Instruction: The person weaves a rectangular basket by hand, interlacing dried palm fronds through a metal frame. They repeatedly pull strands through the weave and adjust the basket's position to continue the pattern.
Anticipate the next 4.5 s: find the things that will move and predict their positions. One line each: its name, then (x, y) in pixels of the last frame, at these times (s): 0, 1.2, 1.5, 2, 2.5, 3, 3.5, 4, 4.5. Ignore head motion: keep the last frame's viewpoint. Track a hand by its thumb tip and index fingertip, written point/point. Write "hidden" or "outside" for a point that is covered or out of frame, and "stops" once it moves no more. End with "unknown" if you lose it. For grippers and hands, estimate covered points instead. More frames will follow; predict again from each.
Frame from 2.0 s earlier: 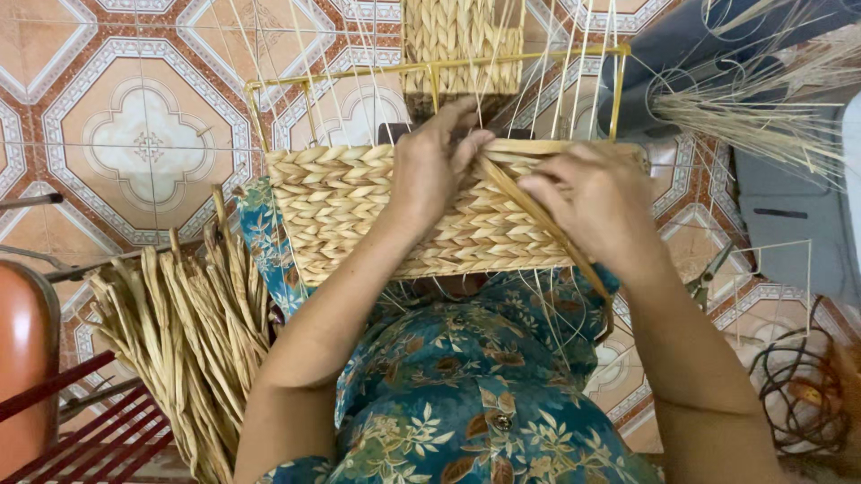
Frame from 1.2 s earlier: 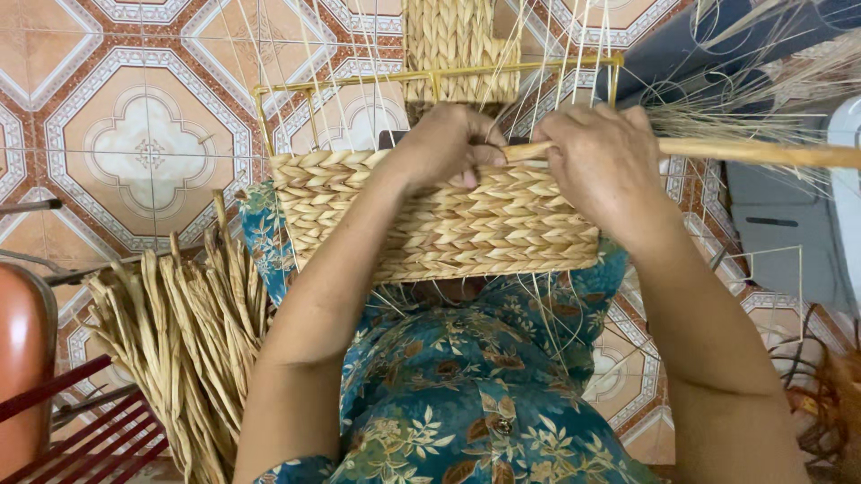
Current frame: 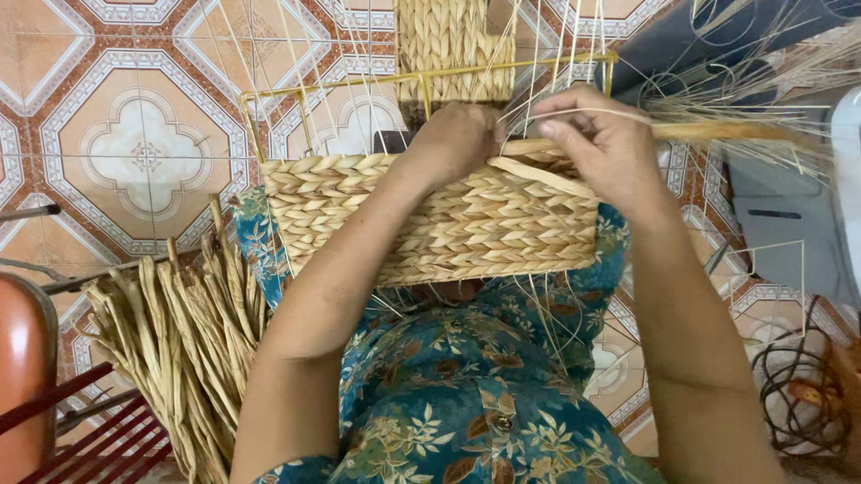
long golden dried palm strand: (670, 130) (686, 146) (670, 185) (686, 219) (580, 179) (702, 213) (651, 63) (705, 124) (683, 152)
short pale dried palm strand: (545, 176) (540, 130) (599, 62) (629, 99) (544, 149) (555, 141) (552, 159) (601, 172) (597, 166)
left hand: (492, 144)/(494, 144) (521, 142)/(509, 146) (513, 146)/(498, 140) (517, 135)/(510, 136) (516, 125)/(520, 121) (521, 129)/(519, 127) (527, 140)/(520, 134) (529, 141)/(525, 138) (532, 108)/(533, 108)
right hand: (538, 130)/(534, 112) (549, 124)/(549, 122) (532, 131)/(530, 127) (545, 123)/(543, 119) (557, 155)/(569, 152) (570, 168)/(575, 168) (549, 119)/(544, 110) (588, 97)/(586, 84) (604, 143)/(625, 147)

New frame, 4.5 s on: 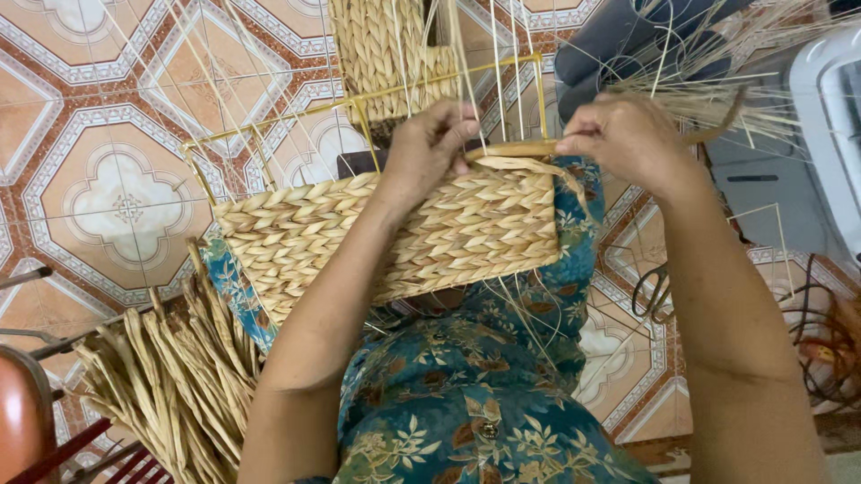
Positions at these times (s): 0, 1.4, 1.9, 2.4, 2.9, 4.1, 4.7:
long golden dried palm strand: (632, 142) (592, 202) (672, 197) (656, 189) (651, 147) (638, 59) (631, 85)
short pale dried palm strand: (549, 168) (574, 65) (544, 137) (585, 120) hidden hidden (554, 202)
left hand: (475, 121)/(479, 119) (497, 142)/(497, 143) (509, 137)/(510, 141) (500, 133)/(485, 113) (513, 145)/(518, 142) (504, 143)/(508, 143) (506, 148)/(510, 144)
right hand: (558, 143)/(581, 143) (554, 108)/(539, 115) (522, 153)/(532, 145) (528, 177)/(549, 150) (534, 144)/(529, 140) (522, 144)/(528, 136) (519, 136)/(526, 132)

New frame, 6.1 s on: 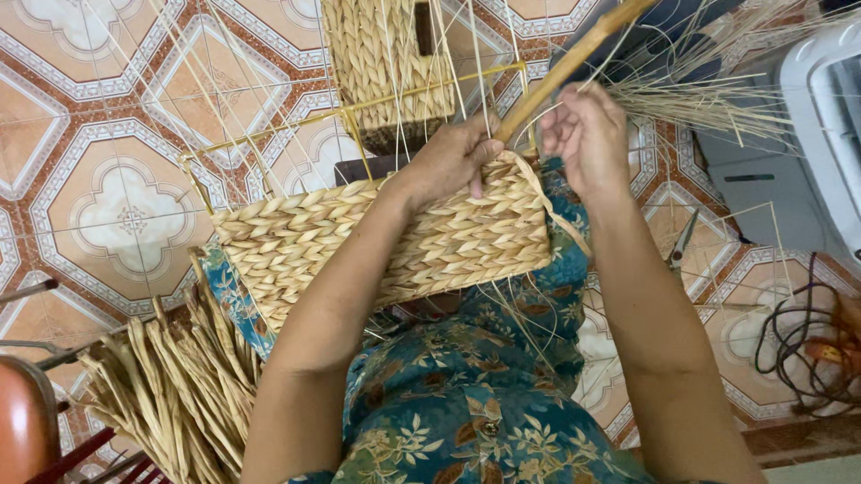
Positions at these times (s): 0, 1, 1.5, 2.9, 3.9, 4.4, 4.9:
long golden dried palm strand: (585, 47) (610, 90) (589, 134) (553, 166) (547, 172) (565, 176) (535, 157)
short pale dried palm strand: (549, 206) (546, 187) (553, 172) (507, 85) (506, 106) (557, 116) (482, 97)
left hand: (505, 145)/(504, 143) (503, 151)/(502, 133) (507, 146)/(507, 140) (506, 130)/(497, 131) (509, 108)/(510, 112) (506, 100)/(509, 74) (518, 113)/(508, 120)
right hand: (570, 95)/(559, 96) (520, 104)/(514, 106) (570, 106)/(561, 94) (525, 106)/(515, 108) (528, 111)/(527, 105) (577, 84)/(573, 83) (537, 166)/(539, 168)

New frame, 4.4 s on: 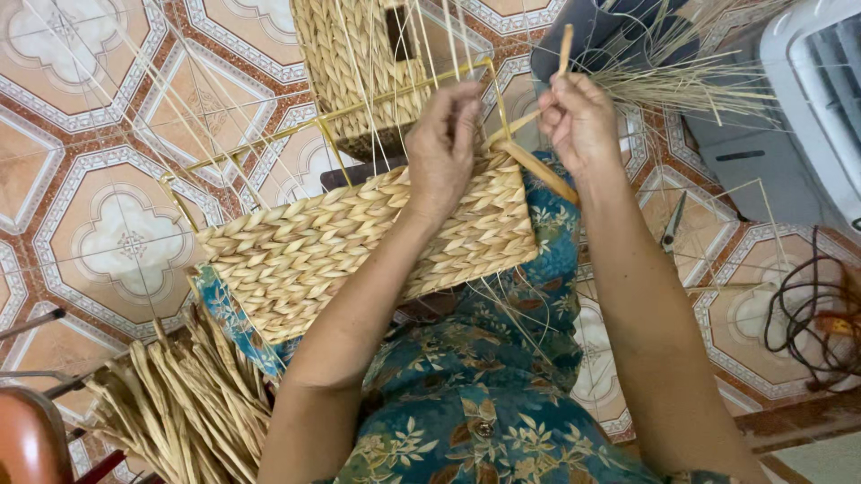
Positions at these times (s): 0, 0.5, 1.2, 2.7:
long golden dried palm strand: (548, 176) (519, 158) (614, 95) (427, 92)
short pale dried palm strand: (538, 114) (459, 103) hidden (447, 141)
left hand: (481, 104)/(481, 78) (497, 116)/(488, 122) (497, 121)/(493, 122) (376, 182)/(380, 166)
right hand: (556, 80)/(551, 80) (522, 167)/(525, 167) (506, 131)/(508, 128) (482, 116)/(485, 91)

